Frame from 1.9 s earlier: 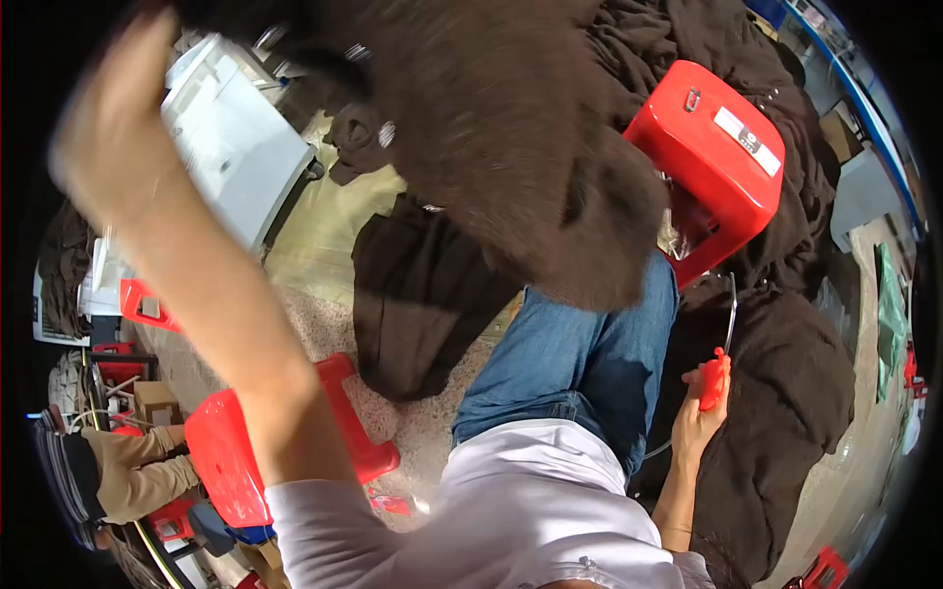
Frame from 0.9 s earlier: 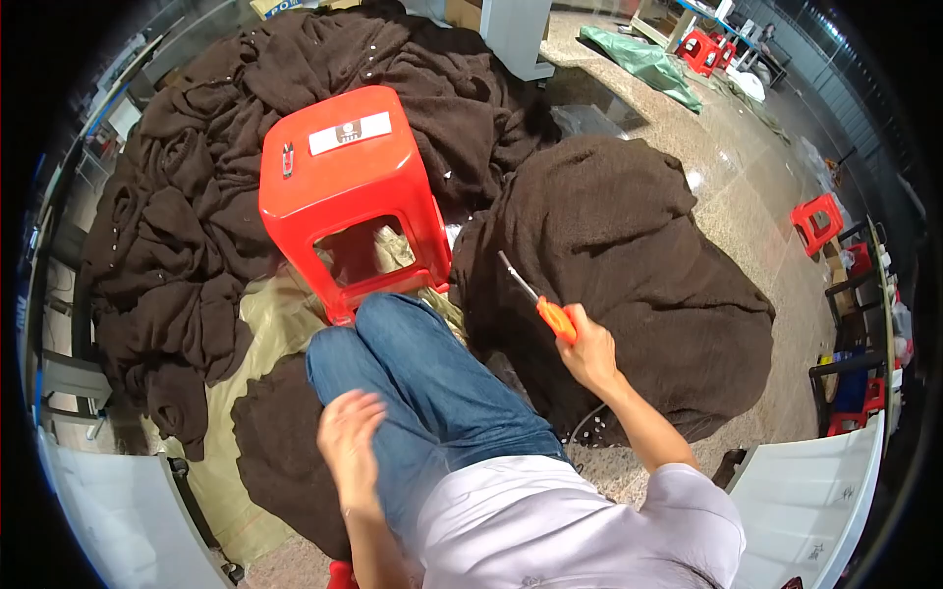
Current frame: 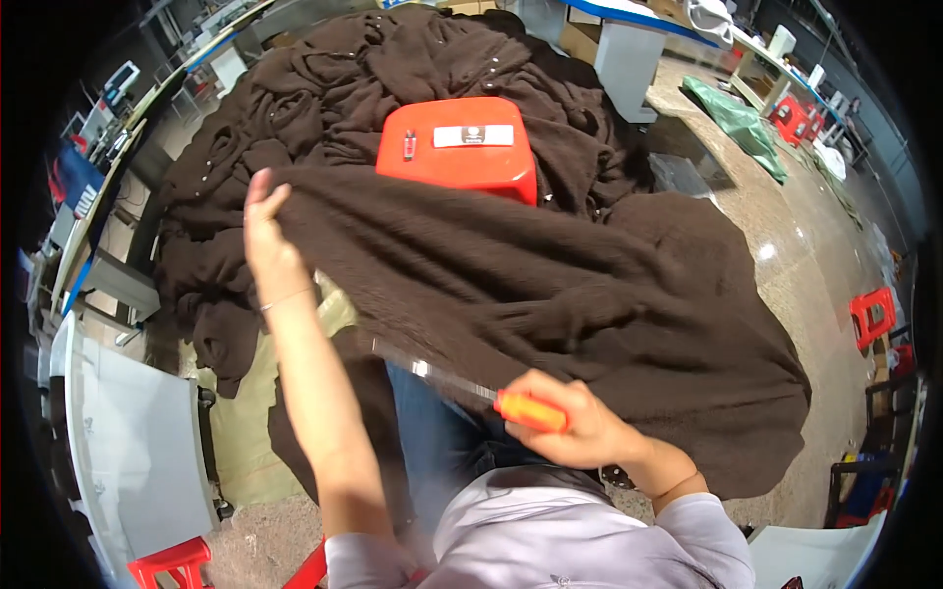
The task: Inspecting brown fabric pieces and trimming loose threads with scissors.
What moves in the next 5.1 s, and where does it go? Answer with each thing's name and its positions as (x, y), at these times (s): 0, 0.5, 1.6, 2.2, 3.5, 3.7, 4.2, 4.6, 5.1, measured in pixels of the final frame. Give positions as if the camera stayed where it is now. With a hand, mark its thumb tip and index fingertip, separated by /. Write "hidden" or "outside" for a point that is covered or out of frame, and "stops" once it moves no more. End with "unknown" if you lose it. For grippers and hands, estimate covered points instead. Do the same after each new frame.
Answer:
orange air blow gun: (528, 411) (520, 79) (473, 432) (458, 438) (503, 446) (504, 446) (557, 375) (628, 343) (563, 390)
brown knit garment: (538, 302) (412, 246) (434, 368) (437, 366) (444, 369) (447, 368) (446, 362) (396, 385) (450, 360)
left hand: (289, 193)/(273, 172) (242, 195)/(236, 188) (369, 392)/(370, 386) (361, 400)/(365, 397) (402, 422)/(386, 405) (399, 423)/(387, 409) (497, 420)/(482, 392) (240, 502)/(225, 471) (382, 420)/(394, 423)
right hand: (512, 435)/(505, 410) (503, 121)/(507, 87) (492, 443)/(500, 423) (467, 448)/(485, 433) (507, 460)/(527, 440) (508, 461)/(527, 441) (548, 386)/(558, 372) (609, 348)/(619, 341) (553, 426)/(570, 376)

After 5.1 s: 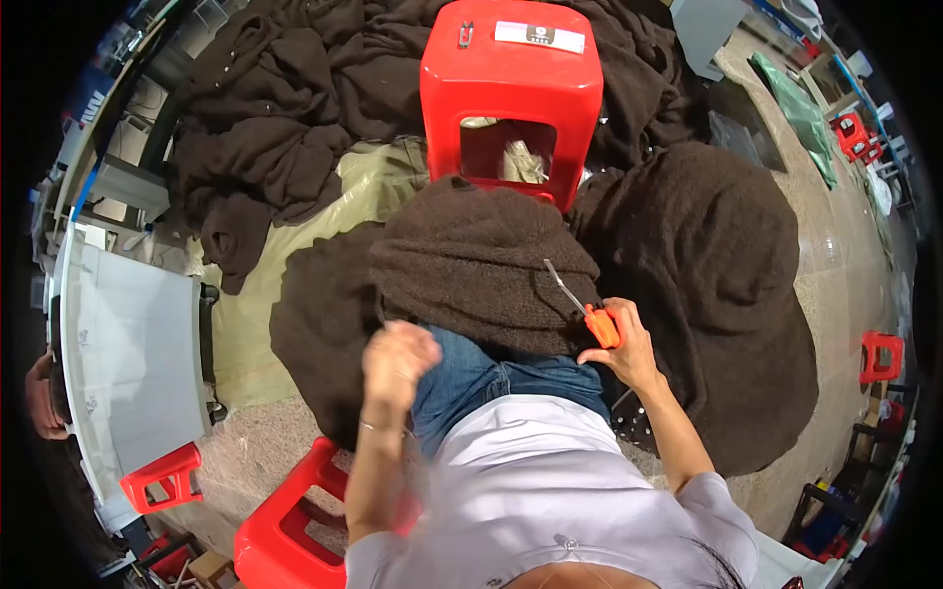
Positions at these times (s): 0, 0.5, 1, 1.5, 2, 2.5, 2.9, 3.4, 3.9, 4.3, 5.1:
orange air blow gun: (600, 325) (614, 303) (539, 223) (532, 351) (508, 354) (519, 373) (511, 375) (462, 377) stops
brown knit garment: (483, 268) (488, 265) (452, 264) (471, 262) (472, 264) (465, 270) (464, 268) (462, 270) (461, 261) (463, 260) (442, 273)
left hand: (396, 325)/(409, 329) (476, 319)/(475, 316) (356, 230)/(374, 235) (396, 291)/(395, 287) (394, 304)/(390, 302) (401, 310)/(397, 308) (385, 316)/(391, 308) (364, 304)/(377, 299) (375, 305)/(376, 304) (361, 317)/(362, 315) (362, 320)/(368, 319)
right hand: (579, 361)/(606, 312) (600, 329)/(599, 295) (543, 255)/(549, 223) (539, 363)/(541, 336) (508, 366)/(520, 346) (518, 384)/(524, 363) (516, 384)/(517, 358) (487, 397)/(464, 346) (505, 318)/(492, 286) (487, 59)/(494, 52) (492, 58)/(500, 51)

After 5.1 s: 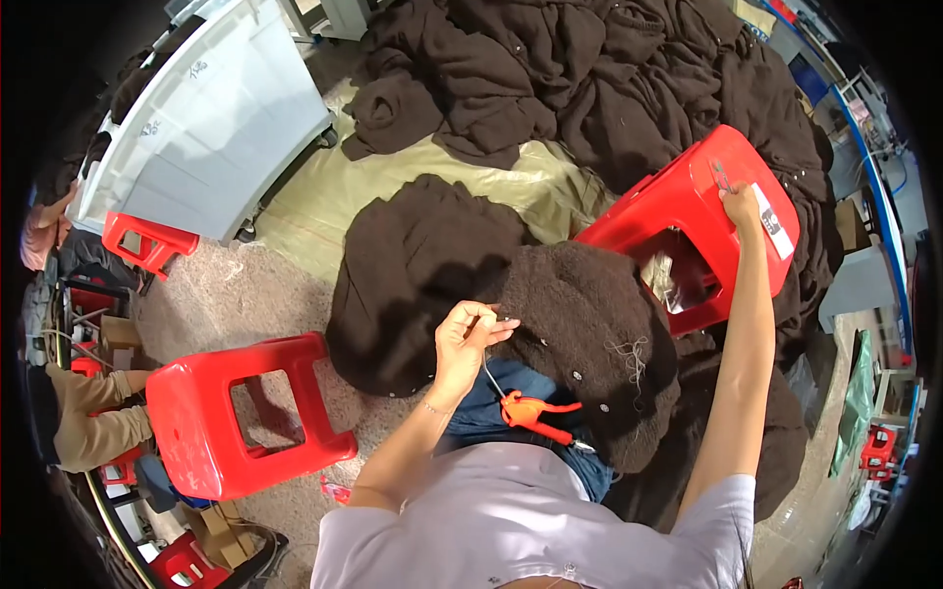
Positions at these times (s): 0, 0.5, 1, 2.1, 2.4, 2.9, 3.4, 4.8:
small thread snips: (721, 177) (668, 240) (535, 316) (517, 342) (521, 331) (519, 334) (517, 339) (739, 239)
brown knit garment: (586, 336) (574, 327) (592, 309) (593, 310) (594, 310) (593, 310) (593, 310) (578, 340)
left hand: (492, 313)/(494, 314) (487, 319)/(493, 316) (488, 320)/(492, 324) (495, 317)/(497, 317) (494, 319)/(495, 318) (496, 319)/(497, 319) (495, 318)/(497, 319) (442, 307)/(450, 323)
right hand: (719, 195)/(727, 195) (658, 262)/(642, 249) (549, 318)/(542, 324) (525, 333)/(542, 346) (528, 327)/(542, 349) (528, 327)/(542, 351) (526, 332)/(542, 352) (738, 250)/(748, 237)

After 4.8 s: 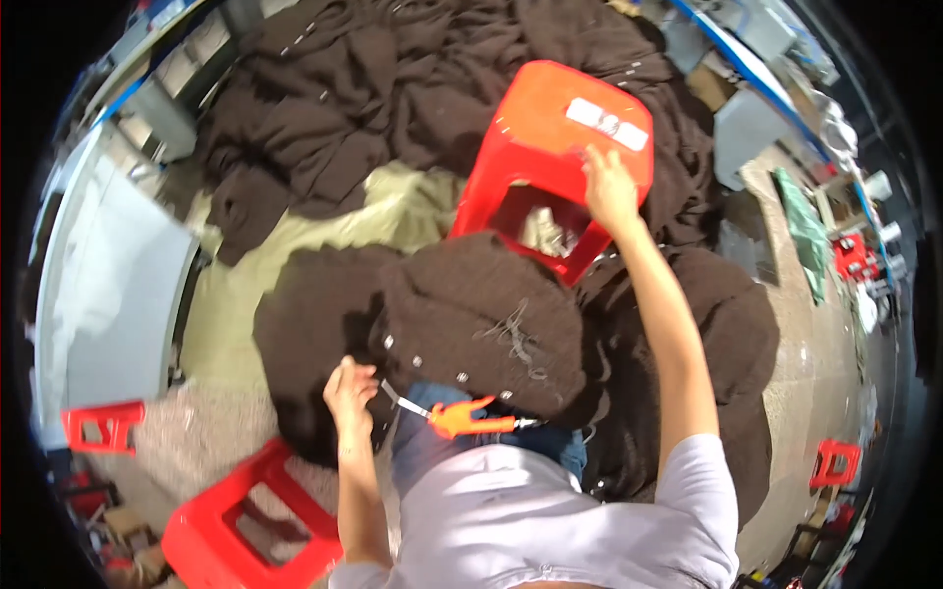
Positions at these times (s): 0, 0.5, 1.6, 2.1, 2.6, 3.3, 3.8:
orange air blow gun: (460, 420) (460, 420) (511, 431) (558, 444) (562, 447) (621, 412) (632, 379)
small thread snips: (584, 156) (563, 129) stops
brown knit garment: (489, 324) (489, 324) (489, 324) (491, 323) (495, 324) (494, 330) (431, 183)
left hand: (346, 359)/(361, 369) (385, 399)/(399, 404) (412, 349)/(418, 360) (460, 364)/(470, 370) (476, 365)/(482, 372) (386, 327)/(399, 361) outside
right hand: (591, 167)/(595, 150) (508, 213)/(507, 196) (498, 450)/(510, 426) (542, 455)/(555, 434) (543, 458)/(558, 442) (604, 410)/(606, 404) (618, 374)/(620, 367)

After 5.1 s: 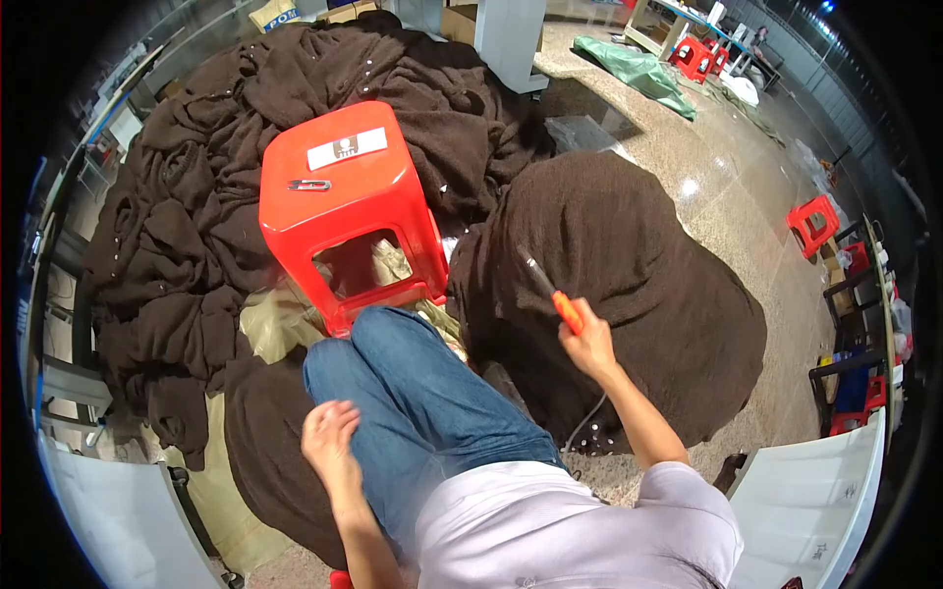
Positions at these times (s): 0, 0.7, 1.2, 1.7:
orange air blow gun: (566, 309) (518, 497) (401, 473) (382, 459)
brown knit garment: (626, 287) (554, 301) (303, 454) (277, 464)
left hand: (331, 411)/(338, 403) (350, 210)/(381, 191) (241, 427)/(259, 405) (254, 432)/(266, 410)
right hand: (566, 325)/(566, 310) (509, 514)/(483, 496) (411, 491)/(394, 463) (386, 479)/(389, 453)

